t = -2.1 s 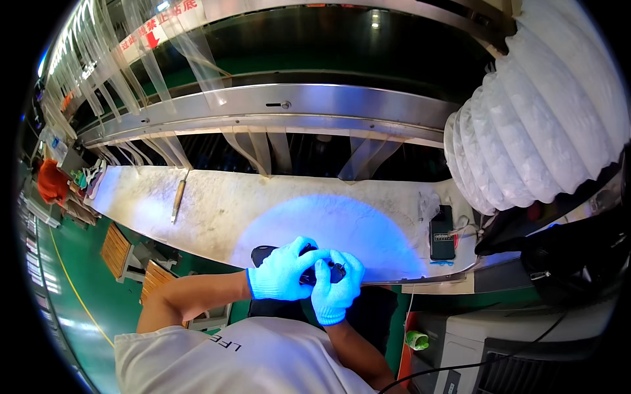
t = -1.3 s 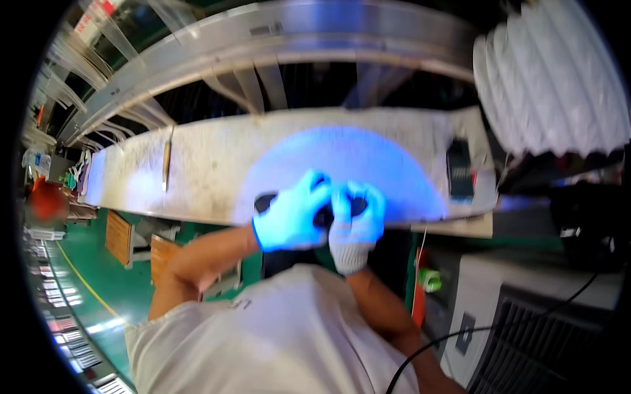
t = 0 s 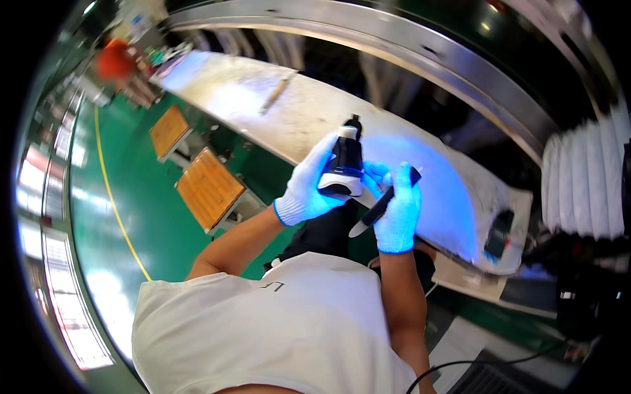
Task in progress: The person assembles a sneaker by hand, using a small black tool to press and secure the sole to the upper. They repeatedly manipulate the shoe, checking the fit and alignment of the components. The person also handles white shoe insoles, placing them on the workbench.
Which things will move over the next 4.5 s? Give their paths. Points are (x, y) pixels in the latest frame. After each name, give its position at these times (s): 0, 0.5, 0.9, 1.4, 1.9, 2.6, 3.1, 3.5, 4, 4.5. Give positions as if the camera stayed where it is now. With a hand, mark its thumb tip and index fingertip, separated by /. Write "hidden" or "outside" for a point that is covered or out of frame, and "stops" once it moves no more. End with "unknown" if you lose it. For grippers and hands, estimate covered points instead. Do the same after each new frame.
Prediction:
black, red and white sneaker: (344, 163) (326, 167) (392, 175) (407, 188) (397, 189) (396, 194) (389, 194) (388, 196) (385, 196) (386, 191)
black-handled blade tool: (385, 202) (362, 194) (439, 176) (440, 219) (435, 212) (430, 210) (424, 205) (421, 209) (434, 212) (394, 152)
left hand: (352, 189)/(341, 136) (333, 193)/(325, 147) (397, 227)/(409, 188) (406, 215)/(423, 158) (393, 218)/(410, 191) (393, 215)/(403, 209) (386, 218)/(400, 217) (390, 223)/(400, 221) (374, 225)/(388, 209) (379, 219)/(390, 213)
right hand: (405, 163)/(389, 178) (379, 154)/(369, 167) (430, 166)/(424, 170) (468, 199)/(448, 208) (432, 194)/(419, 196) (426, 182)/(415, 181) (409, 186)/(398, 194) (409, 195)/(399, 200) (455, 173)/(441, 184) (387, 117)/(380, 133)

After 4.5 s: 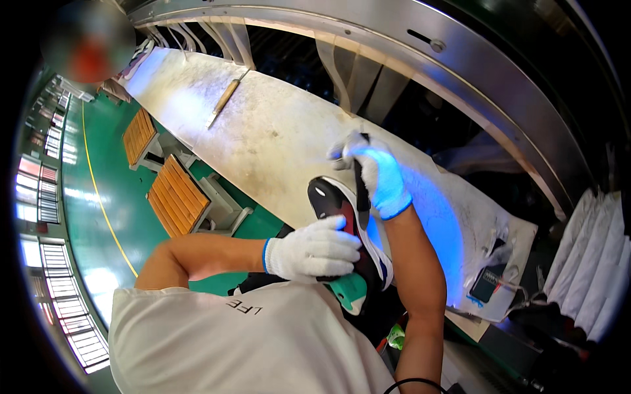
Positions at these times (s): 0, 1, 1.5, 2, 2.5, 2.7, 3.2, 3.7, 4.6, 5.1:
black, red and white sneaker: (347, 236) (342, 233) (349, 239) (333, 205) (345, 220) (344, 224) (335, 235) (319, 236) (312, 228) (320, 234)
black-handled blade tool: (361, 182) (334, 172) (423, 196) (331, 265) (424, 277) (425, 264) (384, 279) (380, 274) (371, 264) (380, 257)
left hand: (336, 271)/(349, 267) (340, 285)/(347, 278) (345, 291)/(364, 262) (329, 205)/(356, 178) (341, 249)/(380, 232) (341, 257)/(378, 228) (358, 279)/(375, 257) (354, 278)/(369, 258) (349, 276)/(361, 246) (357, 284)/(359, 257)
right hand: (352, 133)/(342, 155) (310, 173)/(304, 180) (417, 162)/(413, 177) (317, 242)/(318, 247) (449, 246)/(439, 252) (438, 237)/(434, 239) (433, 253)/(407, 263) (378, 233)/(378, 249) (377, 215)/(371, 236) (367, 213)/(368, 219)

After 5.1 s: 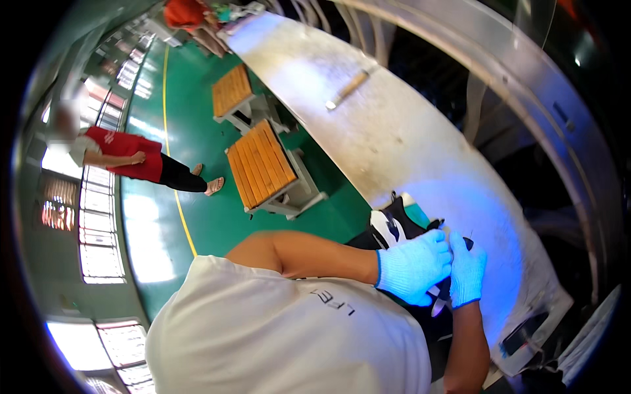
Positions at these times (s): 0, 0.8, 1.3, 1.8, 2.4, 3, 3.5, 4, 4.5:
black, red and white sneaker: (409, 241) (424, 219) (427, 219) (424, 219) (425, 221) (422, 215) (422, 213) (420, 217) (425, 212)
black-handled blade tool: (450, 278) (457, 280) (457, 277) (456, 261) (448, 280) (442, 279) (442, 282) (447, 278) (457, 271)
left hand: (427, 295)/(438, 272) (439, 270)/(454, 254) (435, 275)/(457, 253) (434, 281)/(455, 259) (426, 271)/(450, 261) (425, 267)/(451, 252) (430, 268)/(453, 253) (430, 272)/(455, 256) (444, 270)/(456, 254)
right hand: (454, 236)/(450, 241) (495, 264)/(476, 268) (492, 264)/(471, 269) (462, 226)/(453, 248) (465, 246)/(450, 259) (474, 264)/(459, 270) (478, 260)/(464, 272) (463, 243)/(455, 250) (477, 229)/(468, 235)

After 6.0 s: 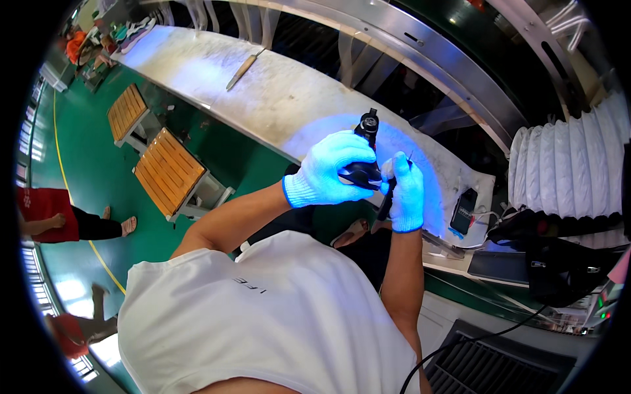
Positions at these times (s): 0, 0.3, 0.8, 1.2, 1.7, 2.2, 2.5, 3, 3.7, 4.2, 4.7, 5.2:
black, red and white sneaker: (363, 158) (365, 150) (373, 157) (370, 161) (369, 164) (349, 137) (348, 136) (354, 139) (337, 134) (338, 140) (348, 160) (350, 160)
black-handled blade tool: (389, 195) (402, 185) (402, 203) (400, 193) (399, 190) (392, 150) (376, 143) (373, 145) (357, 123) (395, 139) (410, 152) (408, 147)
left hand: (365, 191)/(371, 157) (379, 182)/(378, 154) (383, 200)/(389, 184) (382, 207)/(388, 194) (381, 208)/(383, 198) (347, 169)/(345, 136) (354, 174)/(350, 142) (364, 172)/(361, 148) (328, 157)/(324, 131) (303, 147)/(308, 124) (313, 181)/(326, 141) (322, 184)/(324, 141)
right hand: (400, 154)/(390, 169) (441, 139)/(417, 161) (435, 173)/(416, 191) (398, 165)/(394, 181) (385, 164)/(385, 173) (433, 119)/(413, 120) (423, 106)/(406, 109) (412, 107)/(400, 119) (356, 78)/(359, 90) (375, 127)/(376, 125) (385, 151)/(393, 140) (383, 146)/(391, 136)

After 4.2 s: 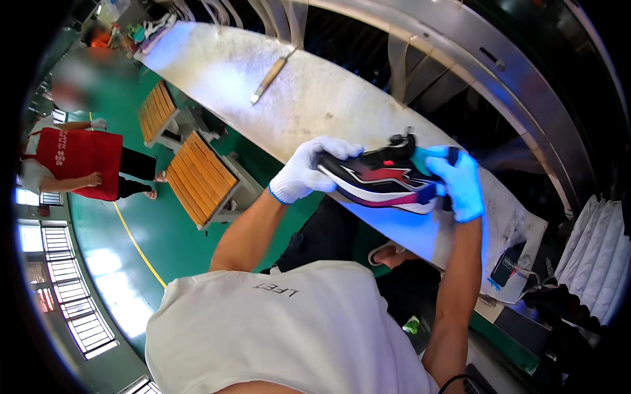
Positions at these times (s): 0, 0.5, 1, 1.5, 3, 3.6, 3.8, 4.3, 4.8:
black, red and white sneaker: (383, 179) (392, 201) (394, 202) (405, 193) (425, 210) (423, 206) (425, 208) (428, 205) (428, 203)
black-handled blade tool: (450, 177) (464, 199) (463, 193) (467, 222) (450, 246) (441, 245) (445, 242) (440, 250) (443, 249)
left hand: (337, 194)/(346, 159) (349, 223)/(368, 174) (359, 228)/(365, 176) (418, 180)/(417, 168) (431, 217)/(418, 178) (430, 215)/(418, 175) stops
right hand: (428, 161)/(429, 155) (437, 194)/(447, 178) (435, 189)/(446, 173) (476, 188)/(469, 187) (453, 225)/(453, 212) (451, 218)/(451, 205) (441, 220)/(445, 211) (457, 208)/(453, 199) (455, 209)/(451, 205)

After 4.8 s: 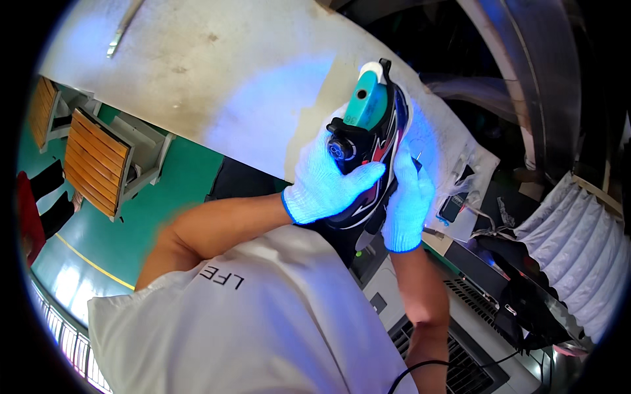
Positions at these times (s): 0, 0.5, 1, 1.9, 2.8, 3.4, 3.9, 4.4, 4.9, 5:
black, red and white sneaker: (367, 146) (370, 151) (370, 155) (371, 153) (375, 160) (328, 155) (336, 157) (335, 158) (341, 151) (341, 133)
black-handled blade tool: (389, 202) (402, 186) (400, 197) (391, 200) (382, 210) (412, 153) (406, 149) (396, 164) (421, 163) (405, 175)
left hand: (378, 169)/(355, 107) (380, 174)/(356, 112) (379, 172)/(358, 109) (376, 181)/(358, 117) (378, 181)/(360, 118) (325, 174)/(357, 122) (337, 183)/(321, 115) (324, 190)/(326, 107) (323, 180)/(337, 99) (326, 165)/(337, 89)
right hand: (404, 154)/(395, 145) (396, 162)/(388, 165) (399, 165)/(401, 155) (411, 164)/(393, 159) (409, 148)/(389, 153) (397, 144)/(396, 124) (395, 139)/(389, 123) (391, 150)/(406, 125) (426, 145)/(420, 137) (419, 155)/(412, 151)

